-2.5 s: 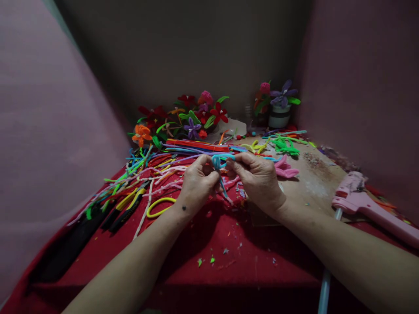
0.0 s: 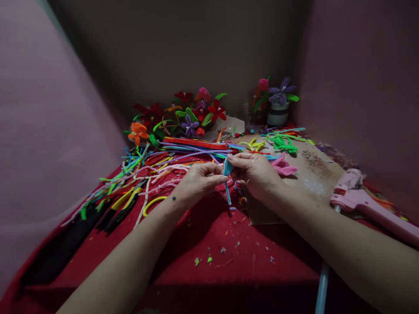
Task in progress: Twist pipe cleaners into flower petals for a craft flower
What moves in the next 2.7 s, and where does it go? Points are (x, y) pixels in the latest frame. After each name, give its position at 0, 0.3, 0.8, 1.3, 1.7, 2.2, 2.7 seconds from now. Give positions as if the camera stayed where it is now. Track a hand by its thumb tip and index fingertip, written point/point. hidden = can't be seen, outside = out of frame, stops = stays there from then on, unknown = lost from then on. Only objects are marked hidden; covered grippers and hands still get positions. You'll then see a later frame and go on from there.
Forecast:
light blue pipe cleaner: (227, 169) (227, 171) (227, 164) (233, 162) (231, 166) (227, 166) (223, 179)
left hand: (230, 178)/(228, 181) (229, 182)/(226, 185) (226, 175)/(218, 175) (224, 168)/(223, 171) (225, 177)/(217, 187) (228, 172)/(219, 186) (220, 165)/(218, 169)
right hand: (226, 158)/(231, 164) (228, 159)/(232, 163) (230, 152)/(234, 157) (235, 148)/(240, 155) (233, 152)/(239, 158) (227, 156)/(229, 161) (217, 171)/(219, 180)

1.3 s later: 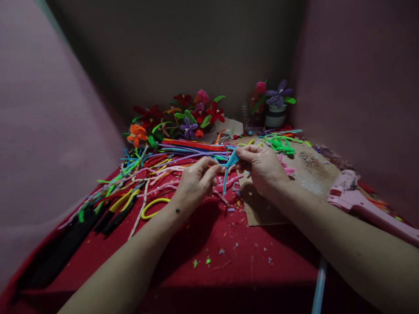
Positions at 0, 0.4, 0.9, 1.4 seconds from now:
light blue pipe cleaner: (230, 163) (228, 167) (225, 168) (221, 180)
left hand: (222, 170)/(221, 172) (223, 178)/(215, 188) (226, 174)/(217, 187) (218, 167)/(216, 170)
right hand: (233, 150)/(238, 156) (231, 153)/(237, 160) (225, 158)/(227, 162) (215, 173)/(217, 182)

